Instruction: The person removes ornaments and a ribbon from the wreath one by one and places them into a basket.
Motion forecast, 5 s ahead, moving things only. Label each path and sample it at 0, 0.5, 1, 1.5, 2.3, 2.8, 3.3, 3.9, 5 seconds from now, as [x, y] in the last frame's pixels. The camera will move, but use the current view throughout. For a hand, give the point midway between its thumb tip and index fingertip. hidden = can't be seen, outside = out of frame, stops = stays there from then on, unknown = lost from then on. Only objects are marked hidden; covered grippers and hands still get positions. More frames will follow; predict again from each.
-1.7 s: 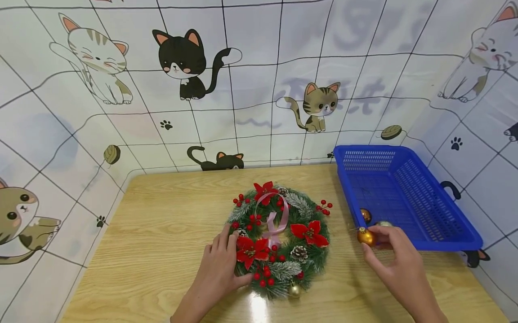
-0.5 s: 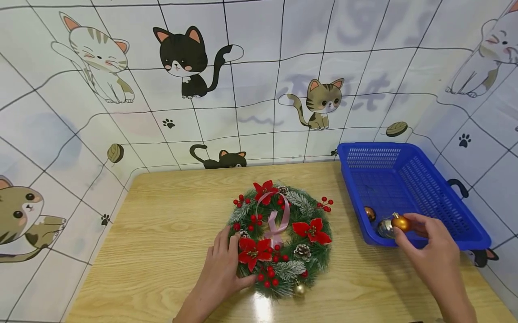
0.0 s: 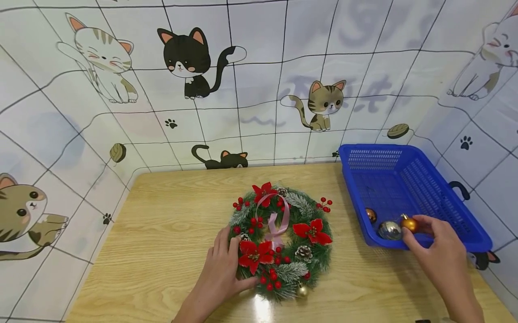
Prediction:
shiny orange-gold ball ornament: [410, 224] [411, 225] [412, 227] [410, 227] [408, 226] [408, 226] [418, 230] [434, 237] [434, 237]
right hand: [412, 227] [414, 227] [417, 225] [417, 225] [415, 226] [413, 224] [412, 225] [382, 240] [327, 266]

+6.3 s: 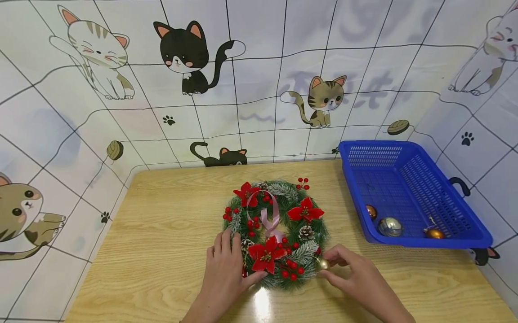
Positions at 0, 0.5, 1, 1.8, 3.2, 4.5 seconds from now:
small pale gold ball ornament: [323, 265] [338, 254] [344, 247] [357, 241] [404, 221] [412, 222]
left hand: [255, 255] [255, 255] [253, 255] [244, 251] [252, 265] [252, 257]
right hand: [326, 269] [339, 257] [346, 251] [360, 243] [407, 222] [418, 222]

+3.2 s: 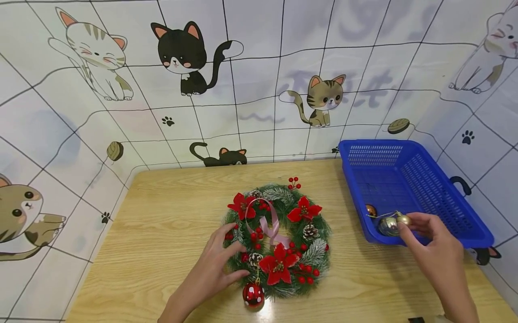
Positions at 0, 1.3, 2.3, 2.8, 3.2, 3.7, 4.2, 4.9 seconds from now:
small pale gold ball ornament: [403, 221] [412, 222] [411, 223] [402, 237] stops
left hand: [251, 265] [251, 257] [257, 258] [259, 258] [255, 252] [249, 249] [246, 252] [249, 255]
right hand: [407, 222] [418, 222] [418, 223] [418, 223] [414, 227] [400, 232] [379, 240] [350, 245]

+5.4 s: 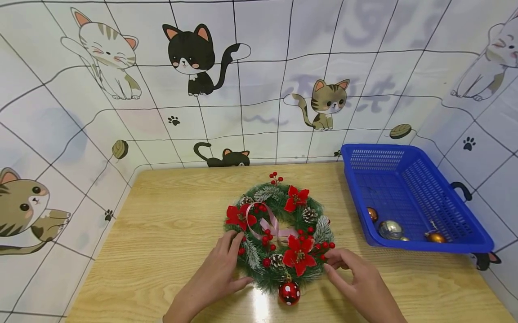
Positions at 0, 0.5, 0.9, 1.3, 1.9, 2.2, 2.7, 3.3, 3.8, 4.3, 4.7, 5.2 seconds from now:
red ball ornament with white dots: [289, 293] [289, 293] [289, 293] [289, 293] [299, 297] [298, 297] [298, 294] [299, 296] [306, 293] [315, 283] [321, 278] [329, 276]
left hand: [252, 257] [249, 256] [251, 257] [249, 255] [244, 239] [246, 239] [249, 239] [250, 241] [251, 242] [253, 245] [257, 247] [258, 251]
right hand: [327, 263] [322, 266] [317, 280] [311, 285] [304, 289] [303, 290] [303, 290] [300, 292] [307, 287] [313, 278] [315, 273] [325, 266]

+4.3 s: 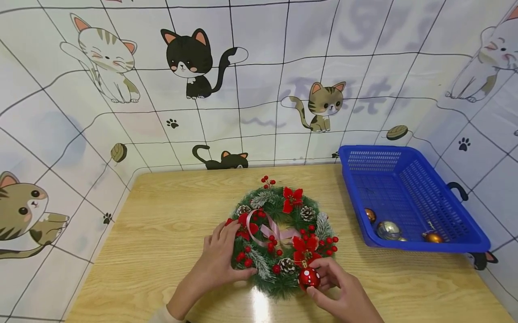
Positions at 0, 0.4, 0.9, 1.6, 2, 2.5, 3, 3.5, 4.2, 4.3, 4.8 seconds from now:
red ball ornament with white dots: [309, 279] [312, 276] [320, 268] [348, 244] [360, 236] [370, 232] [377, 230] [386, 227] stops
left hand: [252, 246] [255, 249] [257, 252] [255, 251] [253, 250] [256, 254] [255, 256] [254, 257] [256, 262] stops
right hand: [311, 279] [314, 274] [324, 267] [353, 242] [366, 236] [376, 232] [381, 229] [390, 226] stops

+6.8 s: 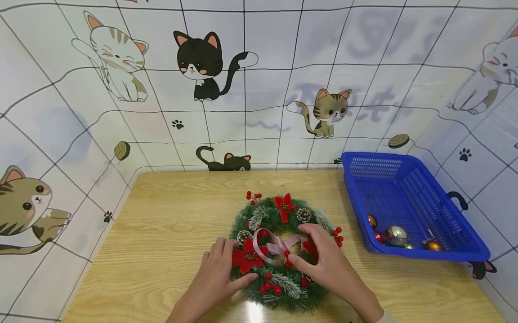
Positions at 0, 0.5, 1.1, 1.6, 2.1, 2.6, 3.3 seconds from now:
pink satin ribbon: [274, 247] [274, 247] [269, 248] [271, 245] [281, 240] [302, 224] [353, 229]
right hand: [297, 241] [280, 246] [277, 250] [281, 252] [297, 241] [331, 229] [403, 216]

